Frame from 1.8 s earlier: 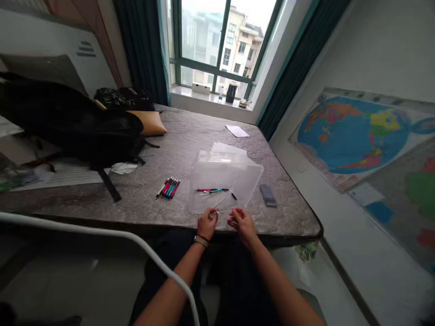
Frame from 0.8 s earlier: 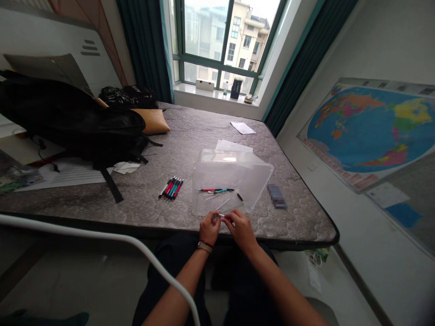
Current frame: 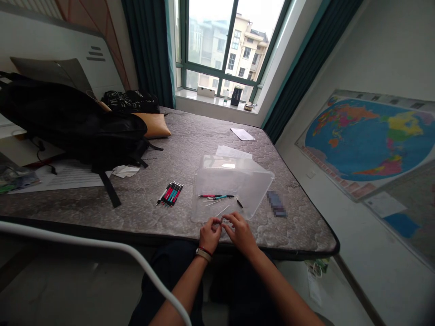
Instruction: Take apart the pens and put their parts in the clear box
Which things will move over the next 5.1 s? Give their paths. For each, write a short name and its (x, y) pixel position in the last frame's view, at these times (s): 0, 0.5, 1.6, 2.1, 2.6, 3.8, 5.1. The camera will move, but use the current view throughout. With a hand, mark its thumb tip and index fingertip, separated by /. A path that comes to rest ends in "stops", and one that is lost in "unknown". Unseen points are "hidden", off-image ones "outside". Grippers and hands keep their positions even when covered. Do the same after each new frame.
white pen barrel: (210, 203) (210, 203) (210, 203) (210, 203) (215, 201) (232, 218) (219, 217)
right hand: (226, 225)/(222, 218) (227, 203)/(225, 201) (219, 200)/(217, 199) (220, 201)/(220, 202) (226, 201)/(223, 200) (242, 217)/(239, 211) (238, 208)/(237, 202)

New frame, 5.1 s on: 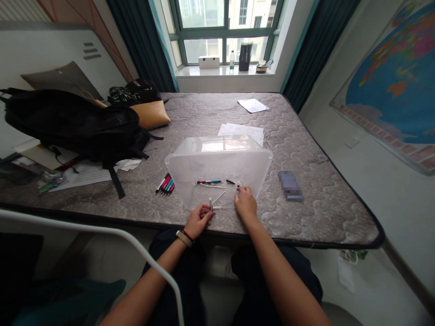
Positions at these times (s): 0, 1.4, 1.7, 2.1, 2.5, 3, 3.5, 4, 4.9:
black pen grip section: (239, 187) (217, 191) (219, 191) (217, 191) (218, 190) (233, 186) (231, 185) hidden hidden
thin pen refill: (219, 197) (219, 197) (219, 197) (219, 197) (219, 197) (219, 197) (219, 197) (215, 204) (212, 183)
right hand: (236, 195)/(236, 189) (218, 194)/(215, 185) (219, 193)/(217, 186) (217, 192)/(217, 187) (219, 191)/(218, 186) (234, 180)/(235, 178) (231, 180)/(231, 179) (219, 200)/(217, 200) (214, 182)/(214, 186)

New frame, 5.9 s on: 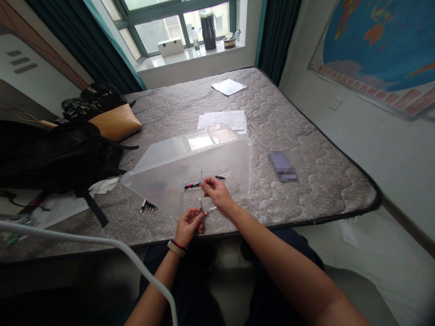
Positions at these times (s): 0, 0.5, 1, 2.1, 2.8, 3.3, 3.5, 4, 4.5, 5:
black pen grip section: hidden hidden hidden (209, 177) (210, 178) (205, 183) (209, 177) (205, 182) (200, 192) (198, 196)
thin pen refill: (201, 185) (198, 190) (200, 199) (203, 198) (204, 197) (204, 197) (205, 196) (205, 196) hidden hidden
right hand: (201, 184)/(202, 186) (197, 189)/(199, 191) (203, 188)/(202, 181) (212, 177)/(211, 173) (213, 176)/(212, 171) (208, 181)/(206, 177) (212, 177)/(211, 172) (208, 181)/(207, 176) (200, 190)/(201, 186) (198, 193)/(197, 189)

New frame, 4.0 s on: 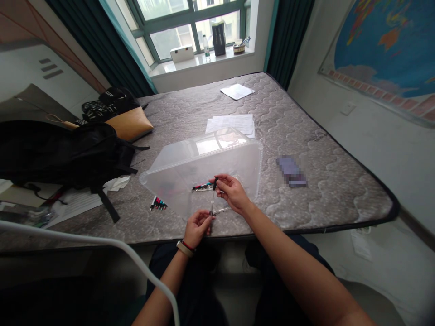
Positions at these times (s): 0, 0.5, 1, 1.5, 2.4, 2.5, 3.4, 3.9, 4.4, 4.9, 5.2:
white pen barrel: (211, 209) (211, 208) (209, 209) (217, 239) hidden hidden hidden hidden outside outside outside
black pen grip section: (215, 184) (210, 193) (208, 197) (221, 231) hidden hidden hidden hidden hidden outside outside
left hand: (212, 218)/(209, 215) (211, 217)/(209, 214) (210, 219)/(208, 216) (215, 248)/(217, 242) unknown
right hand: (218, 182)/(217, 178) (210, 191)/(210, 187) (208, 194)/(206, 190) (218, 225)/(224, 218) unknown

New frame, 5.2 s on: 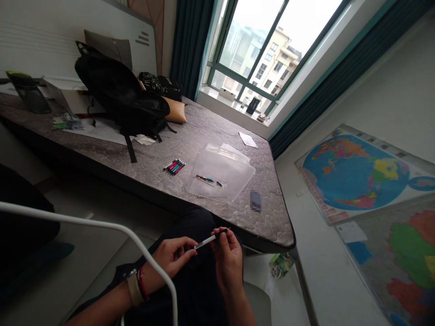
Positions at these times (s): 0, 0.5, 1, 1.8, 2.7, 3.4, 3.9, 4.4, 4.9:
white pen barrel: (206, 242) (205, 215) (194, 188) (202, 192) (206, 188) (220, 185) (209, 182) (208, 182) (208, 186)
black pen grip section: (220, 234) (214, 209) (199, 183) (207, 190) (210, 186) (224, 186) (212, 179) (211, 178) (213, 183)
left hand: (196, 251)/(197, 247) (205, 218)/(206, 223) (196, 189)/(196, 194) (201, 194)/(202, 194) (206, 191)/(206, 193) (219, 186)/(221, 186) (209, 184)/(210, 186) (207, 185)/(208, 185) (207, 188)/(208, 188)
right hand: (223, 234)/(222, 230) (216, 208)/(213, 205) (222, 211)/(217, 217) (220, 212)/(217, 219) (223, 205)/(219, 216) (215, 195)/(216, 184) (221, 187)/(219, 185) (221, 186)/(219, 183) (216, 181)/(214, 181)

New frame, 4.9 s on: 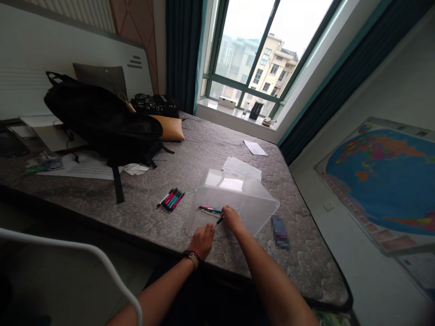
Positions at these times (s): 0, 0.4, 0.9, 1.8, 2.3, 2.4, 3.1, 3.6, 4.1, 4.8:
black pen grip section: (220, 221) (224, 222) (225, 223) (225, 224) (226, 223) (226, 224) (228, 224) stops
right hand: (224, 213)/(221, 213) (234, 215)/(231, 212) (231, 215)/(229, 212) (229, 215)/(227, 213) (228, 217)/(225, 216) (227, 217)/(225, 216) (238, 222)/(235, 221) (236, 224)/(234, 227) (236, 221)/(233, 234) (235, 222)/(234, 222)

